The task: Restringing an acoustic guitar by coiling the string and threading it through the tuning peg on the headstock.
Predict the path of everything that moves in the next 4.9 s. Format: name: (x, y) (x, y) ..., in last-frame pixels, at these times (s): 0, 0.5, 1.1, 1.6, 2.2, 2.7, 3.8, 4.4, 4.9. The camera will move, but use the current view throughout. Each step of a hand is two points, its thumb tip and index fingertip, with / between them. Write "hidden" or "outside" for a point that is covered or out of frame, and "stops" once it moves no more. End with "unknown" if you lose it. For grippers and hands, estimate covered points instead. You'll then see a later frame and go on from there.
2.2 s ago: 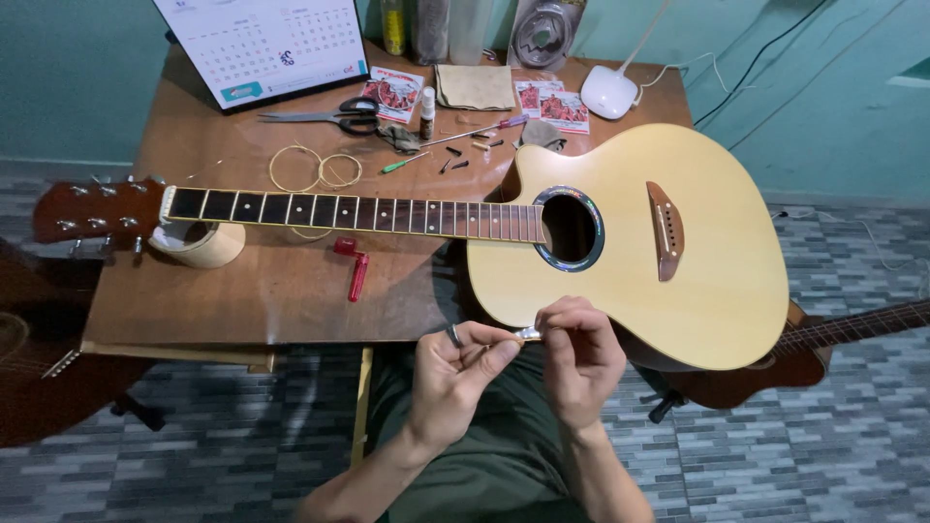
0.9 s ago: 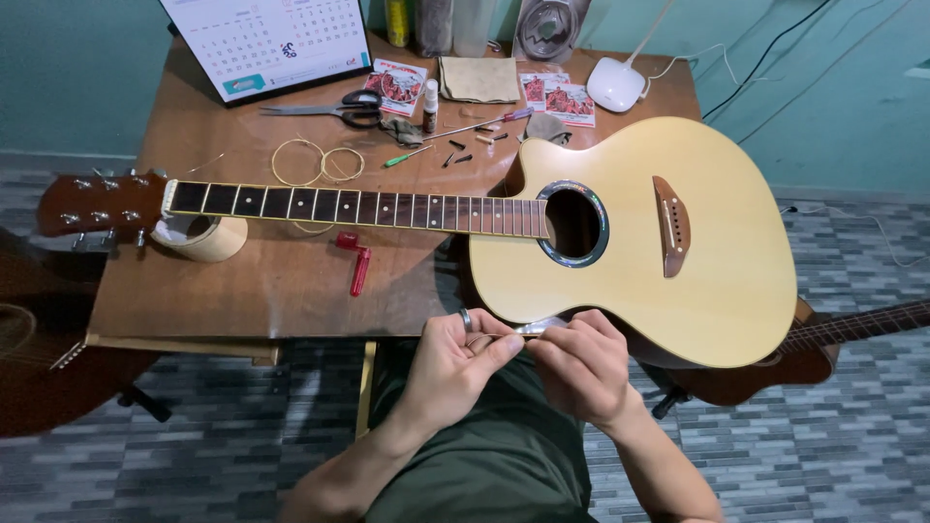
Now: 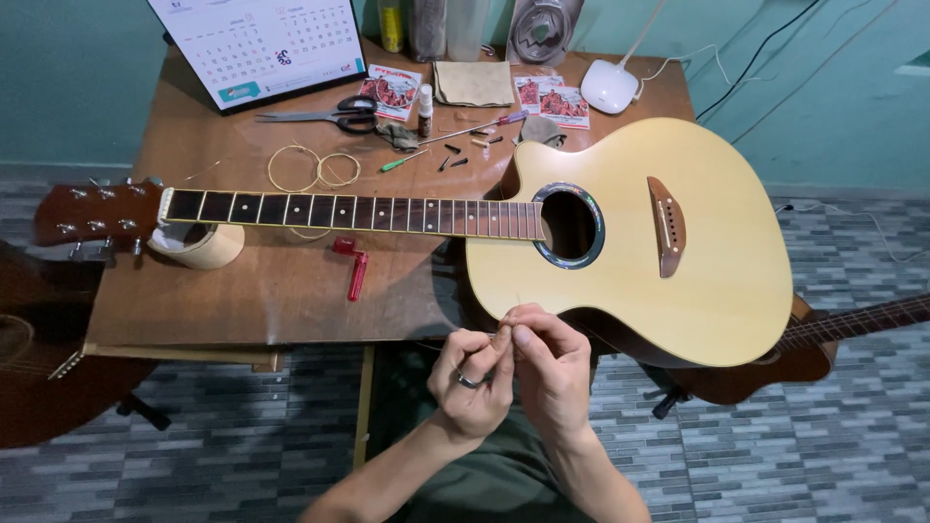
thin bronze guitar string: (511, 323) (519, 340) (521, 363) (501, 385) (526, 368) (526, 362) (513, 327) (466, 341) (545, 321)
left hand: (510, 341)/(509, 334) (506, 343)/(505, 339) (514, 361)/(521, 360) (509, 390)/(511, 392) (527, 373)/(522, 366) (528, 365)/(519, 353) (498, 330)/(505, 324) (29, 238)/(35, 221) (235, 329)/(258, 325)
right hand: (518, 331)/(512, 329) (532, 343)/(539, 339) (528, 364)/(540, 356) (525, 393)/(522, 396) (542, 371)/(538, 367) (543, 369)/(547, 363) (501, 346)/(518, 340) (553, 367)/(553, 373) (604, 343)/(599, 343)

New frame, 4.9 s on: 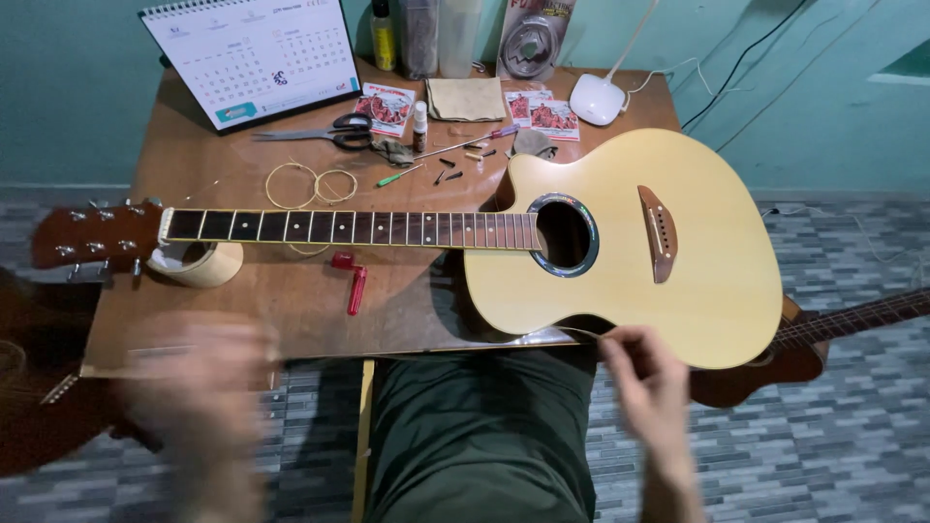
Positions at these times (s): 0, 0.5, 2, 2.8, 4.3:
thin bronze guitar string: (545, 331) (419, 391) (478, 324) (495, 352) (488, 396)
left hand: (237, 348)/(260, 343) (369, 301)/(379, 296) (490, 357)/(510, 327) (487, 370)/(484, 399) (481, 347)/(488, 372)
right hand: (603, 352)/(598, 352) (510, 457)/(499, 446) (499, 348)/(502, 336) (516, 393)/(501, 361) (505, 363)/(518, 347)

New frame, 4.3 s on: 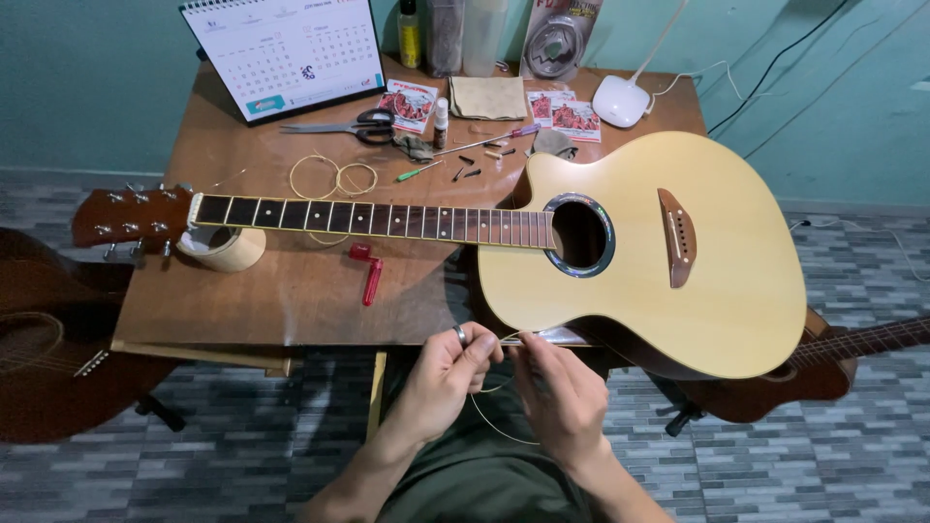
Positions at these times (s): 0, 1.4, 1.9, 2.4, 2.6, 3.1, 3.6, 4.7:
thin bronze guitar string: (497, 386) (502, 384) (490, 385) (501, 394) (502, 410) (495, 399) (517, 371) (513, 398)
left hand: (492, 338)/(498, 363) (500, 351)/(499, 362) (495, 341)/(493, 354) (511, 374)/(511, 382) (528, 389)/(519, 400) (505, 350)/(510, 371) (515, 365)/(509, 369) (498, 340)/(502, 362)
right hand: (515, 355)/(529, 338) (505, 366)/(503, 373) (510, 366)/(503, 348) (526, 357)/(528, 370) (520, 355)/(520, 382) (505, 349)/(516, 330) (526, 365)/(527, 381) (621, 484)/(624, 506)

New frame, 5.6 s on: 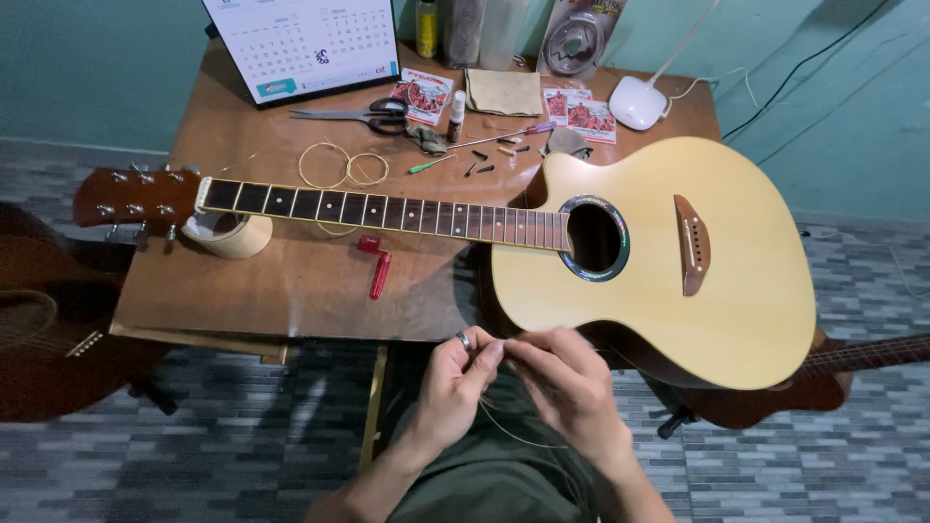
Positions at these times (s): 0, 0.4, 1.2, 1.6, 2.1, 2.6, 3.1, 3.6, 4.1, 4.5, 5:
thin bronze guitar string: (501, 410) (509, 397) (510, 383) (516, 387) (531, 376) (515, 368) (506, 381) (491, 373) (495, 404) (471, 347) (480, 372)
left hand: (499, 345)/(498, 367) (511, 350)/(520, 362) (500, 330)/(510, 339) (519, 353)/(517, 352) (526, 351)/(525, 347) (510, 342)/(505, 338) (499, 333)/(496, 339) (488, 342)/(484, 346) (480, 354)/(479, 377) (462, 328)/(467, 345) (481, 338)/(482, 340)
right hand: (514, 364)/(511, 343) (542, 332)/(539, 344) (525, 348)/(529, 343) (550, 340)/(551, 341) (542, 326)/(547, 326) (520, 352)/(521, 338) (523, 349)/(519, 344) (505, 344)/(502, 346) (509, 352)/(495, 357) (489, 337)/(480, 319) (504, 337)/(502, 339)

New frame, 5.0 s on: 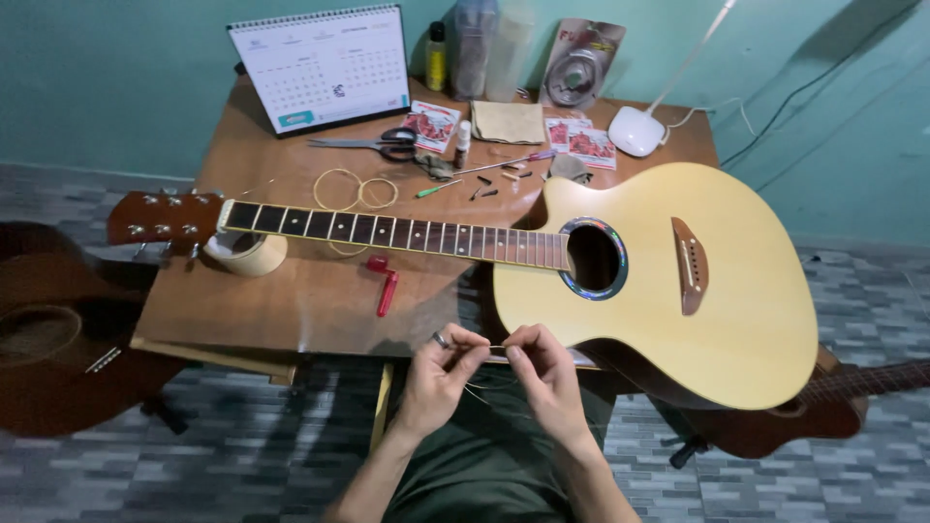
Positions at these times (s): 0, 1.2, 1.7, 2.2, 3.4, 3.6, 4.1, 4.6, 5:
thin bronze guitar string: (485, 384) (499, 378) (502, 378) (492, 396) (496, 428) (484, 411) (488, 406) (496, 408) (460, 426)
left hand: (486, 351)/(487, 352) (504, 350)/(502, 355) (502, 354)/(498, 356) (485, 348)/(487, 352) (498, 369)/(492, 378) (491, 357)/(489, 365) (491, 374)/(481, 394) (473, 365)/(482, 348) (324, 303)/(226, 303)
right hand: (509, 350)/(506, 352) (515, 353)/(512, 350) (510, 360)/(508, 359) (542, 327)/(540, 309) (509, 380)/(512, 383) (500, 364)/(505, 369) (502, 370)/(506, 378) (524, 363)/(524, 367) (473, 377)/(478, 387)

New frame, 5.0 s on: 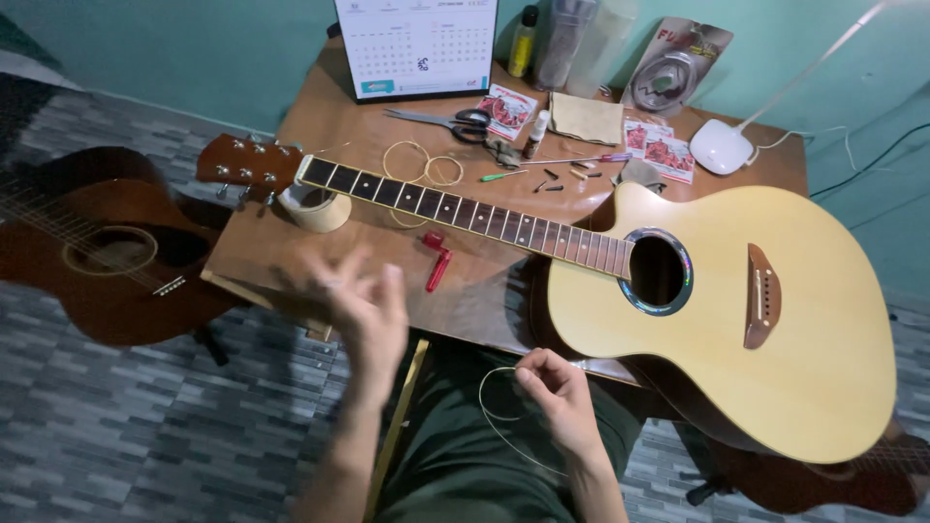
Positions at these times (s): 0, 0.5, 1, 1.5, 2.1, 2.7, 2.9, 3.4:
thin bronze guitar string: (497, 415) (519, 409) (557, 371) (361, 310) (509, 354) (399, 347) (437, 331) (487, 396)
left hand: (388, 270)/(302, 254) (540, 374)/(547, 364) (534, 345)/(541, 376) (256, 296)/(266, 311) (459, 311)/(465, 330) (329, 280)/(352, 294) (384, 293)/(408, 306) (449, 319)/(433, 341)
right hand: (518, 370)/(521, 381) (546, 368)/(546, 377) (590, 349)/(588, 353) (524, 370)/(519, 354) (522, 383)/(509, 362) (570, 415)/(570, 434) (506, 457)/(490, 380) (531, 405)/(533, 371)

